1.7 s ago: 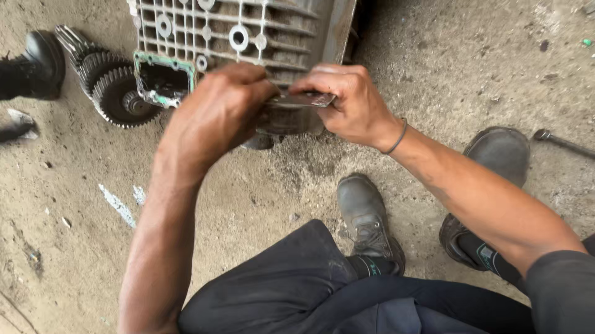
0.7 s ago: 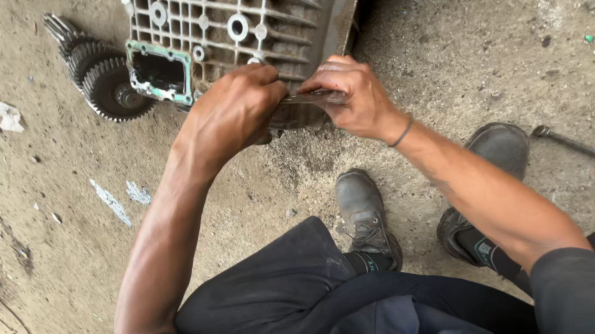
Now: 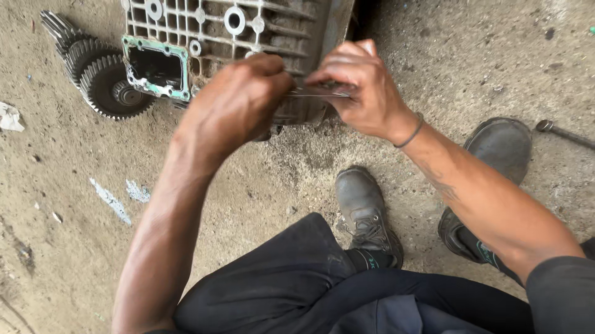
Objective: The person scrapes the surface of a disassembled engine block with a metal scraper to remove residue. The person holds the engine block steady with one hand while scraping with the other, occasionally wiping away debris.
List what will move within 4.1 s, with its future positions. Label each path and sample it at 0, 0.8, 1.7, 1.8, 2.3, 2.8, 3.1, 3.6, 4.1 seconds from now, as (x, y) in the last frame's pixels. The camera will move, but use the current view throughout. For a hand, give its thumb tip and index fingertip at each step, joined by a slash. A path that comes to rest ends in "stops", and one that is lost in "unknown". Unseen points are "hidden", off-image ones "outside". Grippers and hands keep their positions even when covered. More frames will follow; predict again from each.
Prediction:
flat metal scraper: (314, 93) (308, 77) (307, 70) (312, 65) (313, 50) (296, 79) (286, 67) (290, 58) (258, 54)
left hand: (267, 83)/(275, 87) (264, 80)/(269, 80) (219, 51)/(199, 25) (216, 50)/(197, 25) (216, 50)/(196, 27) (215, 51)/(197, 27) (210, 41)/(190, 24) (211, 36)/(191, 14) (244, 64)/(241, 72)
right hand: (301, 96)/(303, 95) (311, 83)/(308, 76) (293, 85)/(296, 86) (294, 82)/(295, 80) (295, 83)/(299, 77) (292, 84)/(294, 79) (296, 78)/(301, 82) (289, 71)/(295, 72) (282, 46)/(286, 50)

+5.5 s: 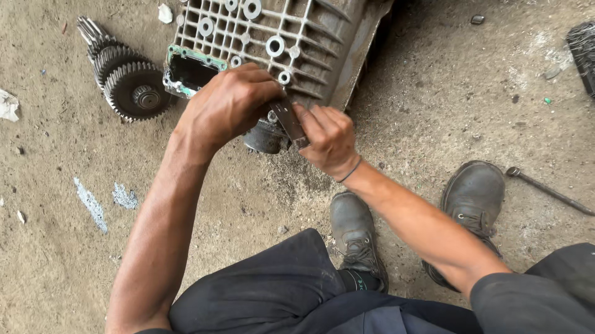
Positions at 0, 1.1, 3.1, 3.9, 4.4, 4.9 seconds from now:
flat metal scraper: (288, 119) (294, 115) (317, 62) (204, 22) outside (210, 5)
left hand: (277, 96)/(276, 96) (278, 89)/(279, 92) outside (241, 192)/(239, 177) (246, 203)/(243, 190) (254, 199)/(252, 186)
right hand: (293, 113)/(299, 101) (301, 118)/(303, 102) (309, 91)/(328, 100) (221, 77)/(257, 85) (228, 57)/(266, 57) (240, 51)/(260, 43)

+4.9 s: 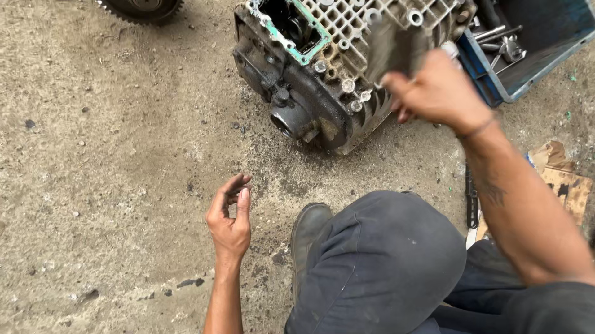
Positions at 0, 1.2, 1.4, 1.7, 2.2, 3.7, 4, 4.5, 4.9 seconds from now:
flat metal scraper: (394, 50) (376, 37) (378, 56) (373, 45) (364, 70) (359, 54) (359, 48) (349, 68) (354, 48)
left hand: (244, 191)/(241, 177) (248, 195)/(245, 181) (250, 194)/(247, 180) (253, 195)/(250, 179) (326, 125)/(304, 81) (351, 65)/(348, 66) (345, 71)/(345, 70) (348, 69)/(348, 62) (344, 64)/(345, 69)
right hand: (387, 83)/(391, 88) (380, 77)/(393, 82) (385, 77)/(396, 81) (381, 75)/(396, 89) (387, 74)/(381, 65) (375, 46)/(355, 49) (374, 36)/(352, 40) (378, 48)/(350, 51) (366, 49)/(345, 51)

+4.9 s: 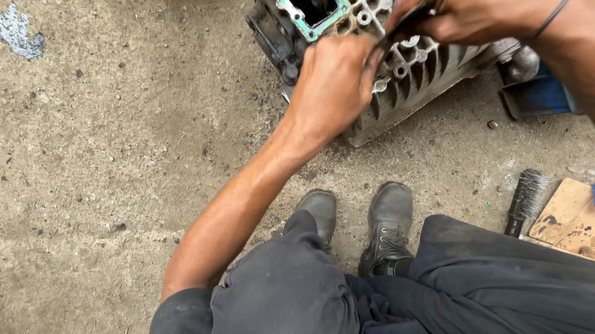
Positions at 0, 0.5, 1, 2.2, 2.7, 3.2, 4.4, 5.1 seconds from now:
flat metal scraper: (394, 35) (396, 47) (435, 53) (490, 105) (482, 108) (495, 85) (490, 72) (490, 81)
left hand: (370, 59)/(372, 63) (373, 59)/(366, 64) (387, 54)/(392, 53) (450, 45)/(457, 4) (446, 46)/(452, 8) (444, 47)/(449, 8) (442, 41)/(444, 4) (443, 43)/(447, 4)
right hand: (414, 35)/(388, 32) (415, 53)/(390, 46) (438, 59)/(430, 42) (495, 105)/(495, 98) (488, 102)/(485, 102) (498, 81)/(497, 81) (494, 70)/(491, 69) (494, 75)/(496, 75)

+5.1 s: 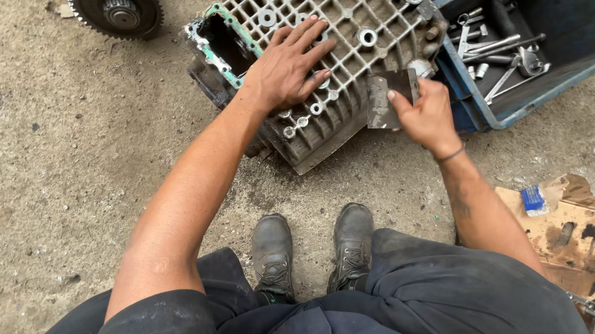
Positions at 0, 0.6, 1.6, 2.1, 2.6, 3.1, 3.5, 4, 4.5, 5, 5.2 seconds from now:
flat metal scraper: (390, 98) (392, 96) (388, 105) (386, 106) (386, 107) (388, 103) (382, 98) (384, 95) (373, 87) (378, 86) (369, 90)
right hand: (391, 92)/(394, 92) (391, 93)/(390, 88) (389, 100)/(390, 100) (388, 96)/(388, 95) (388, 100)/(392, 100) (389, 100)/(391, 102) (384, 99)/(384, 98) (391, 91)/(393, 90) (384, 83)/(383, 76) (382, 84)/(384, 79) (384, 84)/(378, 81)

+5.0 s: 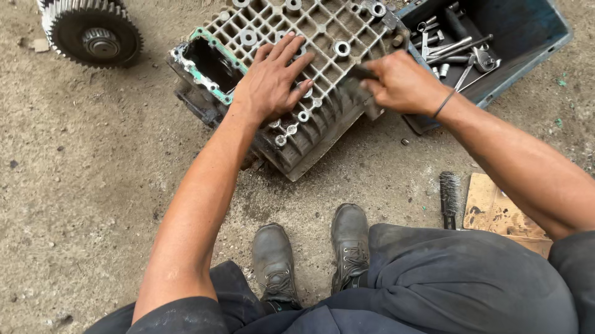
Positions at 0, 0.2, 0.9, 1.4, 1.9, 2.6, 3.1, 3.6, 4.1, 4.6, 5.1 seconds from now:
flat metal scraper: (360, 87) (352, 91) (356, 86) (358, 93) (360, 100) (357, 100) (354, 96) (351, 94) (341, 93) (335, 87) (345, 100)
left hand: (312, 80)/(310, 51) (311, 80)/(310, 51) (310, 78)/(309, 51) (310, 81)/(309, 53) (312, 81)/(312, 53) (315, 83)/(313, 57) (311, 82)/(309, 56) (310, 82)/(309, 57) (304, 84)/(305, 57) stops
right hand: (364, 84)/(364, 80) (366, 84)/(359, 83) (363, 84)/(357, 83) (362, 90)/(360, 84) (361, 93)/(359, 97) (364, 100)/(364, 102) (363, 98)/(357, 90) (361, 96)/(359, 89) (348, 88)/(356, 94) (341, 71)/(347, 74) (360, 87)/(362, 95)

